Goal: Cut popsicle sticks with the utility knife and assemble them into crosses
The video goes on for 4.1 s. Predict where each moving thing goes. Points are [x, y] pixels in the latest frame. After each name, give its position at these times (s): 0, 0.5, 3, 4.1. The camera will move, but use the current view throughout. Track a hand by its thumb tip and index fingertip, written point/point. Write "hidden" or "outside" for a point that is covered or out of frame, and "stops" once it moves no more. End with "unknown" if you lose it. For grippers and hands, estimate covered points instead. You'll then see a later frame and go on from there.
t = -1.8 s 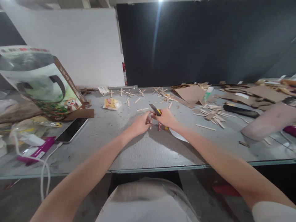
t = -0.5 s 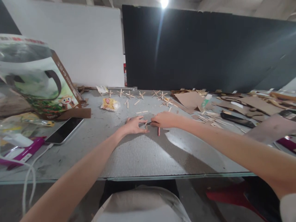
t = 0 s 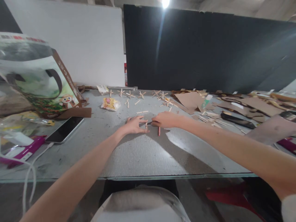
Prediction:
yellow and black utility knife: [152, 123] [152, 123] [147, 120] [153, 108]
left hand: [149, 132]/[148, 122] [149, 132]/[148, 123] [147, 123]/[147, 123] [145, 123]/[144, 123]
right hand: [153, 123]/[157, 126] [152, 124]/[157, 127] [152, 125]/[152, 124] [142, 104]/[149, 113]

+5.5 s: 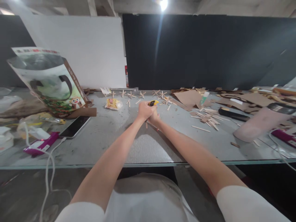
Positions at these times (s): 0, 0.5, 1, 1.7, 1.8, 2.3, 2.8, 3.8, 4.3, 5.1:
yellow and black utility knife: [151, 105] [151, 105] [156, 105] [166, 104] [166, 104] [168, 105] [172, 98] [157, 106] [158, 101] [160, 102]
wooden popsicle stick: [147, 125] [147, 125] [147, 125] [147, 118] [147, 116] [149, 113] [148, 106] [145, 102] [147, 108] [147, 109]
left hand: [156, 107]/[157, 108] [156, 107]/[157, 108] [159, 106]/[156, 102] [152, 113]/[148, 121] [152, 113]/[147, 120] [153, 112]/[147, 119] [149, 110]/[147, 117] [147, 107]/[146, 114] [148, 109]/[150, 114] [149, 110]/[150, 114]

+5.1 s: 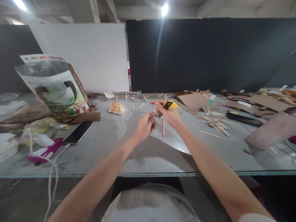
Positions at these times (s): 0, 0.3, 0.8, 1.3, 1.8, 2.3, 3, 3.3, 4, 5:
yellow and black utility knife: [167, 106] [167, 107] [166, 105] [160, 110] [163, 112] [166, 116] [168, 109] [166, 108] [165, 109] [160, 118]
wooden popsicle stick: [153, 113] [152, 113] [153, 114] [148, 111] [153, 124] [154, 124] [154, 120] [154, 121] [149, 105] [151, 109]
left hand: [155, 115]/[156, 119] [154, 114]/[156, 118] [152, 117]/[155, 119] [147, 108]/[147, 112] [153, 118]/[153, 121] [153, 116]/[155, 118] [149, 118]/[149, 120] [148, 120]/[148, 121] [150, 106]/[149, 114] [151, 113]/[153, 113]
right hand: [155, 102]/[152, 106] [154, 103]/[153, 109] [154, 102]/[160, 110] [151, 112]/[159, 118] [156, 110]/[161, 115] [159, 111]/[163, 117] [163, 108]/[162, 108] [161, 108]/[161, 105] [164, 115]/[163, 115] [160, 118]/[156, 115]

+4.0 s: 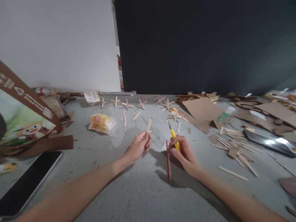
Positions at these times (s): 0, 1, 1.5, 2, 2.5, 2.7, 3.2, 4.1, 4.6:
yellow and black utility knife: [174, 138] [165, 149] [166, 150] [167, 153] [167, 152] stops
wooden popsicle stick: [149, 126] [152, 130] [153, 131] [155, 132] [154, 130] [155, 131] [152, 131] stops
left hand: [151, 132]/[149, 140] [152, 139]/[155, 135] [151, 144]/[152, 134] [148, 147]/[152, 134] [154, 136]/[154, 142] [155, 136]/[156, 140] [153, 135]/[154, 138] [155, 136]/[154, 144] [156, 139]/[153, 146]
right hand: [173, 148]/[171, 146] [167, 151]/[159, 139] [166, 152]/[160, 139] [166, 154]/[159, 141] [166, 150]/[159, 139] [165, 150]/[158, 140] [166, 149]/[160, 139] [166, 150]/[159, 139] [165, 151]/[159, 140]

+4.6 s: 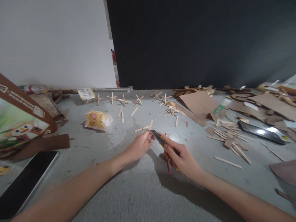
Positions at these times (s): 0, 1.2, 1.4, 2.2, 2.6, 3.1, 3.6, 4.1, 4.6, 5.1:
yellow and black utility knife: [164, 144] [164, 144] [164, 144] [161, 145] [161, 146] [162, 145] [162, 143] [169, 136] [166, 138] [164, 138]
wooden popsicle stick: [150, 126] [149, 126] [149, 125] [148, 124] [148, 123] [149, 123] [148, 123] [158, 137] [155, 134] [147, 122]
left hand: [154, 134]/[151, 141] [153, 131]/[151, 142] [153, 130]/[151, 141] [149, 126]/[148, 135] [148, 126]/[148, 135] [148, 125]/[148, 135] [150, 127]/[150, 133] [157, 141]/[160, 142] [156, 136]/[155, 140] [150, 129]/[149, 129]
right hand: [164, 145]/[158, 135] [164, 146]/[157, 135] [163, 145]/[156, 135] [159, 143]/[153, 134] [159, 144]/[152, 134] [161, 142]/[153, 133] [162, 141]/[155, 132] [159, 140]/[160, 139] [159, 140]/[160, 144] [162, 140]/[158, 135]

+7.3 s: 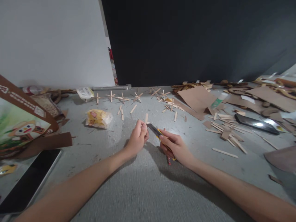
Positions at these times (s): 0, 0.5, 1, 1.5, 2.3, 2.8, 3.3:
left hand: [146, 123]/[145, 130] [147, 124]/[147, 127] [148, 129]/[148, 126] [147, 130]/[148, 129] [150, 124]/[150, 127] stops
right hand: [159, 136]/[152, 135] [160, 136]/[153, 130] [159, 137]/[153, 130] [160, 137]/[154, 131] [160, 135]/[154, 133] [161, 134]/[155, 128] [162, 134]/[156, 129]

